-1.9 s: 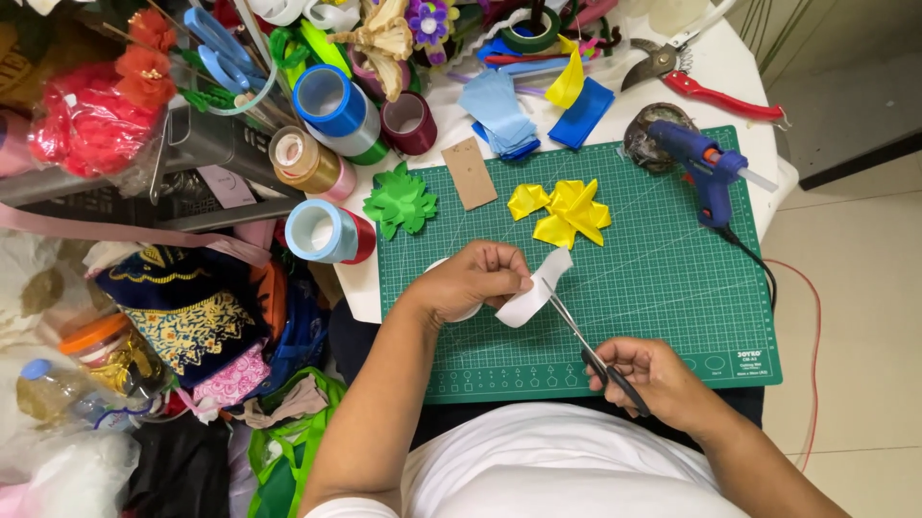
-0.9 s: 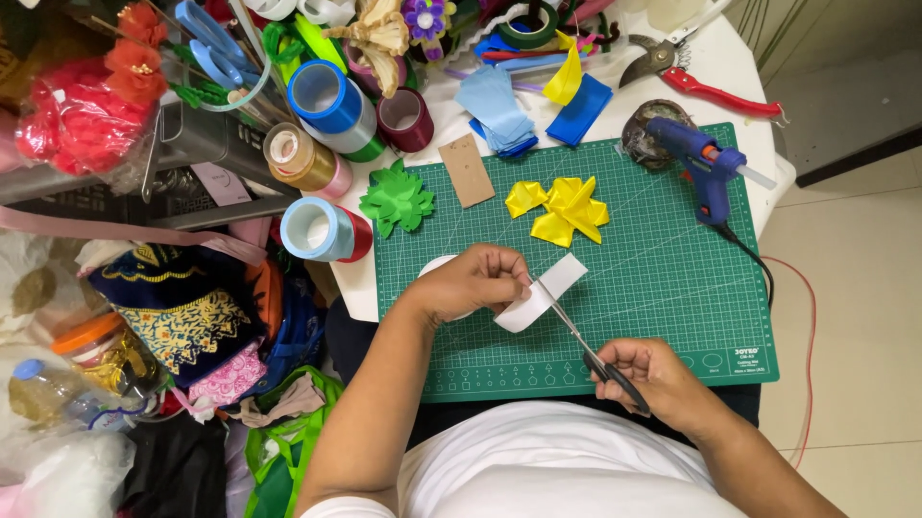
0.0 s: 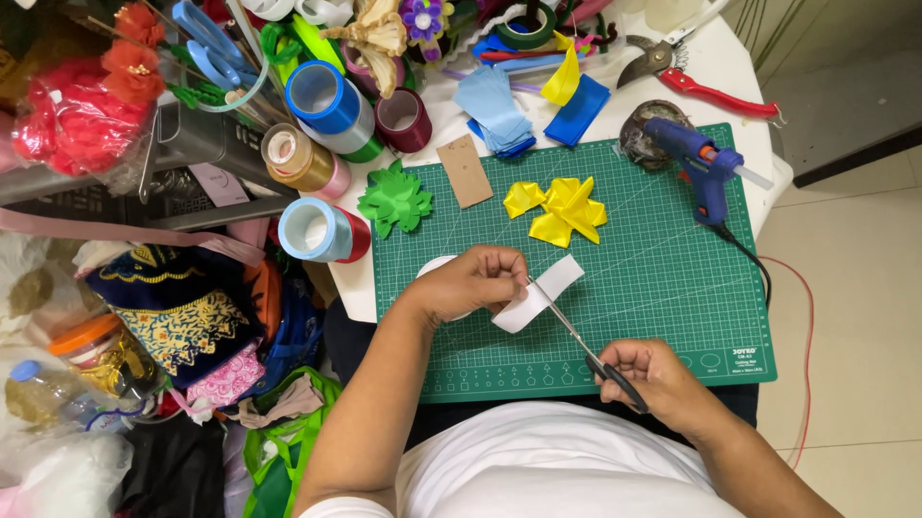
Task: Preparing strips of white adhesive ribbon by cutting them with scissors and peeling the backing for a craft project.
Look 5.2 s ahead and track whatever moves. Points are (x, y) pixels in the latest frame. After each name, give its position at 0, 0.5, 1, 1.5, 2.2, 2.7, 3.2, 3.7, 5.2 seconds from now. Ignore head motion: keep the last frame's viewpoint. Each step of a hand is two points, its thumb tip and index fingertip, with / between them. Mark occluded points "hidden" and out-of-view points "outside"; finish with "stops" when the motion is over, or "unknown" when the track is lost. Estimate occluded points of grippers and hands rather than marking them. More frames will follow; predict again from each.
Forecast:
black-handled scissors: (591, 355) (591, 356) (592, 358) (668, 307) (654, 309) stops
short white ribbon strip: hidden (549, 272) (537, 269) (539, 274) (532, 277) (525, 263) (523, 261) (534, 269) (497, 369)
left hand: (526, 292)/(519, 291) (526, 292)/(519, 291) (525, 292)/(518, 292) (493, 253)/(489, 259) (482, 256)/(481, 254) (508, 251)/(512, 248) (517, 260)/(507, 225) (522, 275)/(501, 205) (506, 349)/(515, 361)
right hand: (596, 390)/(598, 381) (597, 388)/(602, 386) (594, 387)/(602, 387) (685, 338)/(705, 317) (547, 266)/(557, 260) (522, 290)/(538, 304) (519, 300)/(533, 291) (538, 257)/(537, 251) (509, 385)/(507, 393)

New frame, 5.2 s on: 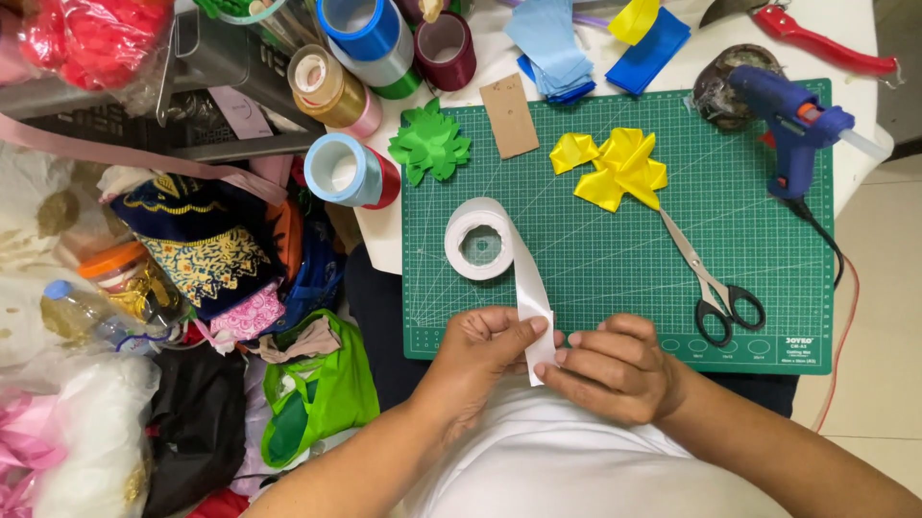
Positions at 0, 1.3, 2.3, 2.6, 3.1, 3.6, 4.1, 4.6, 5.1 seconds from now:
black-handled scissors: (709, 282) (708, 281) (617, 380) (604, 377) (602, 376) (605, 377) (716, 322) (744, 286) (846, 324)
short white ribbon strip: (540, 347) (534, 333) (510, 336) (512, 340) (511, 344) (508, 345) (545, 321) (651, 255) (632, 268)
short white ribbon strip: hidden hidden hidden hidden hidden hidden (545, 331) (659, 253) (636, 274)
left hand: (545, 322)/(552, 336) (557, 308)/(555, 327) (537, 320)/(534, 329) (542, 324)/(539, 334) (542, 324)/(537, 334) (540, 326)/(534, 337) (568, 304)/(566, 307) (653, 262)/(649, 231) (586, 284)/(596, 285)
right hand: (546, 361)/(543, 370) (713, 313)/(738, 292) (626, 419)/(617, 390) (608, 420)/(607, 384) (607, 414)/(610, 397) (605, 406)/(618, 402) (735, 360)/(734, 329) (718, 327)/(732, 315) (636, 270)/(630, 249)

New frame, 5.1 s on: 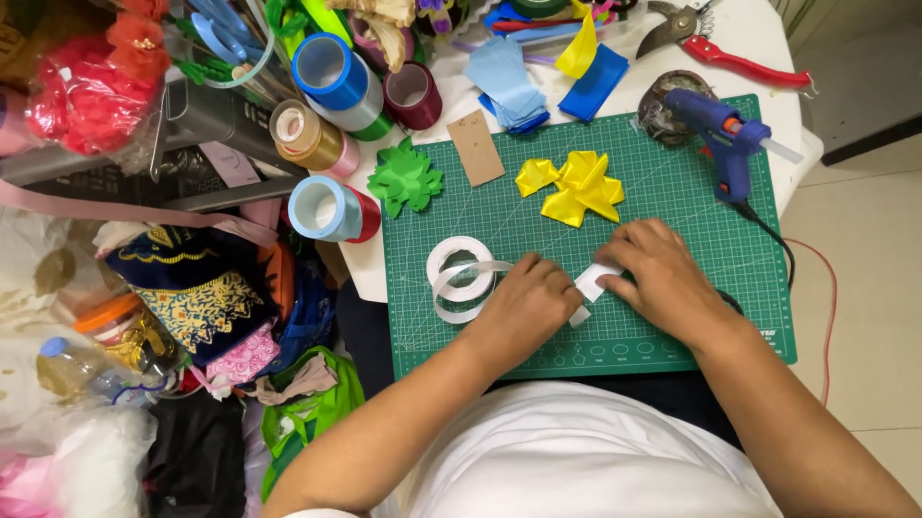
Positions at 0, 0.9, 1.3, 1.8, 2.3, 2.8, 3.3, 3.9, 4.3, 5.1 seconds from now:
short white ribbon strip: (596, 279) (590, 263) (612, 227) (531, 228) (536, 246) (540, 250) (542, 256) (540, 256) (540, 253) (546, 249)
short white ribbon strip: (594, 283) (583, 262) stops
left hand: (560, 298)/(569, 298) (532, 240)/(532, 231) (537, 236)/(538, 225) (517, 238)/(536, 237) (535, 251)/(546, 251) (539, 257)/(548, 254) (542, 258)/(556, 249) (544, 258)/(553, 253) (561, 269)/(553, 253) (544, 274)/(549, 265)
right hand: (605, 281)/(598, 262) (606, 266)/(610, 262) (632, 232)/(631, 233) (537, 241)/(544, 247) (540, 234)/(538, 222) (530, 257)/(531, 231) (539, 241)/(541, 237) (539, 240)/(546, 231) (540, 232)/(549, 226) (542, 233)/(555, 203)

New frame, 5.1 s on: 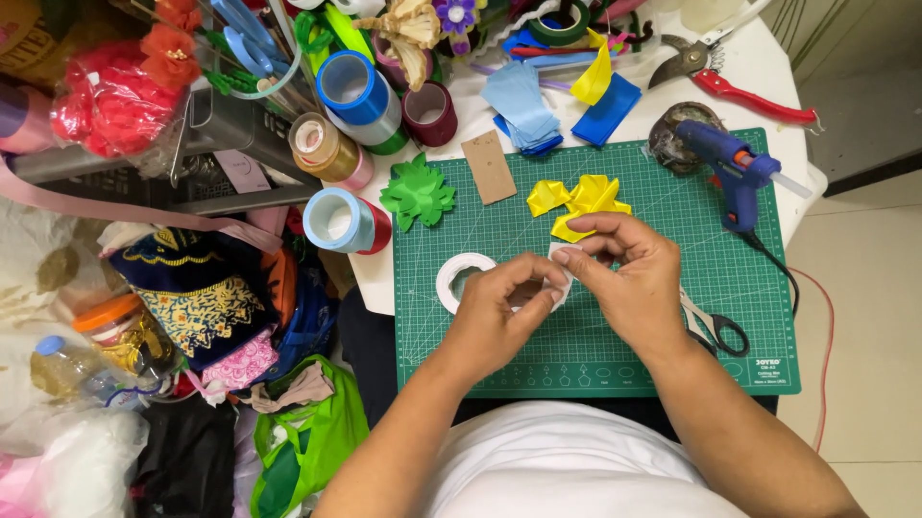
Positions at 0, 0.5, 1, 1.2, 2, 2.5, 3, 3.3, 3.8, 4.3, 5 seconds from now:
black-handled scissors: (699, 315) (685, 305) (711, 325) (688, 353) (614, 368) (611, 367) (608, 364) (646, 368) (699, 290) (693, 283) (693, 283)
short white ribbon strip: (559, 269) (551, 261) (542, 271) (544, 276) (551, 295) (555, 296) (558, 296) (566, 282) (612, 285) (598, 278) (605, 276)
short white ribbon strip: hidden hidden hidden hidden hidden hidden hidden (565, 290) (603, 288) (590, 282) (592, 280)
left hand: (556, 294)/(562, 285) (542, 271)/(561, 262) (524, 285)/(557, 263) (530, 316)/(565, 271) (538, 331)/(573, 287) (544, 335)/(576, 291) (544, 334)/(576, 295) (549, 321)/(580, 278) (579, 309)/(624, 251) (489, 292)/(510, 224) (494, 325)/(467, 277)
right hand: (555, 253)/(569, 224) (696, 340)/(707, 325) (727, 369)/(726, 356) (690, 403)/(686, 382) (629, 418)/(620, 383) (630, 375)/(622, 386) (623, 399)/(632, 390) (668, 401)/(659, 393) (707, 316)/(724, 306) (627, 290)/(591, 278) (582, 427)/(568, 394)

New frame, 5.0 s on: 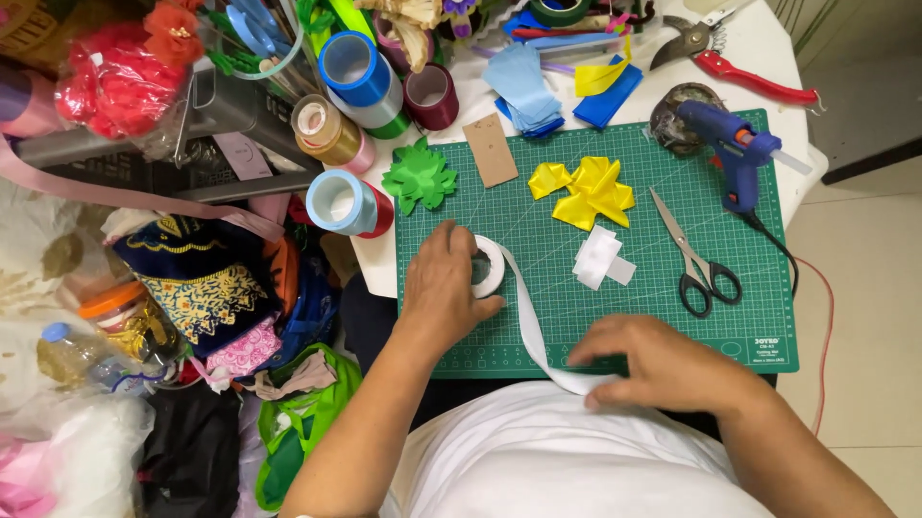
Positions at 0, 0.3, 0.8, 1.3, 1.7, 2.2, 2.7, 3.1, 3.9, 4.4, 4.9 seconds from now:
roll of white ribbon: (477, 266) (479, 264) (489, 252) (498, 231) (495, 222) (525, 223) (536, 233) (540, 243) (567, 285) (564, 281) (579, 273)
left hand: (499, 304)/(472, 256) (489, 302)/(470, 215) (504, 278)/(474, 220) (515, 265)/(511, 248) (514, 251)/(511, 234) (524, 247)/(532, 233) (531, 258)/(539, 234) (514, 256)/(535, 239) (504, 284)/(539, 273) (512, 284)/(542, 282) (548, 304)/(569, 281)
right hand: (586, 402)/(572, 371) (511, 301)/(519, 271) (525, 271)/(523, 272) (523, 283)/(538, 265) (547, 261)/(545, 261) (541, 264)/(542, 266) (541, 279)/(549, 277) (557, 273)/(570, 276) (568, 346)/(606, 230) (572, 342)/(618, 233) (570, 329)/(620, 226)

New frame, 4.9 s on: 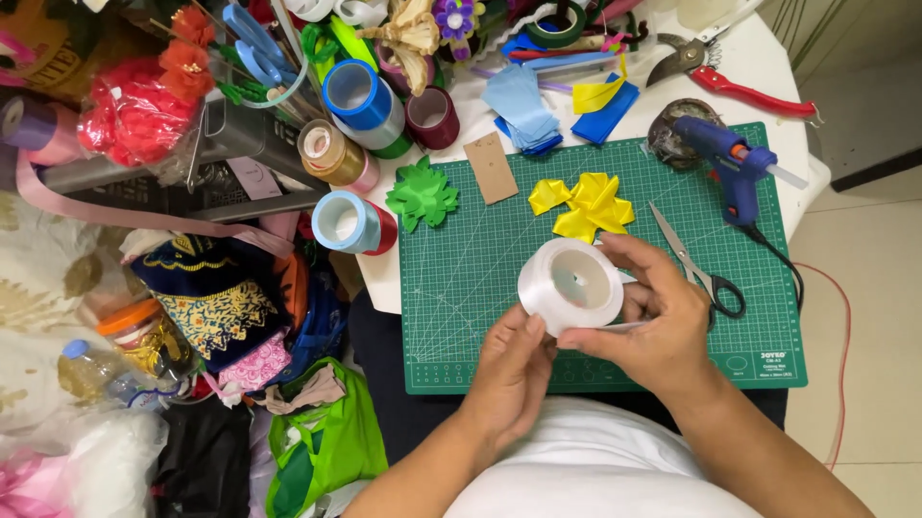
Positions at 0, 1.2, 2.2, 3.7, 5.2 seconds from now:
roll of white ribbon: (571, 288) (570, 303) (568, 295) (539, 269) (529, 263)
blue hot glue gun: (732, 161) (732, 161) (732, 161) (732, 161) (672, 394)
left hand: (540, 319)/(561, 295) (519, 301)/(553, 292) (539, 299)/(554, 289) (501, 278)/(508, 254) (491, 316)/(497, 225)
right hand: (563, 344)/(610, 241) (589, 362)/(609, 240) (578, 327)/(591, 245) (746, 217)/(802, 190) (646, 409)/(651, 369)

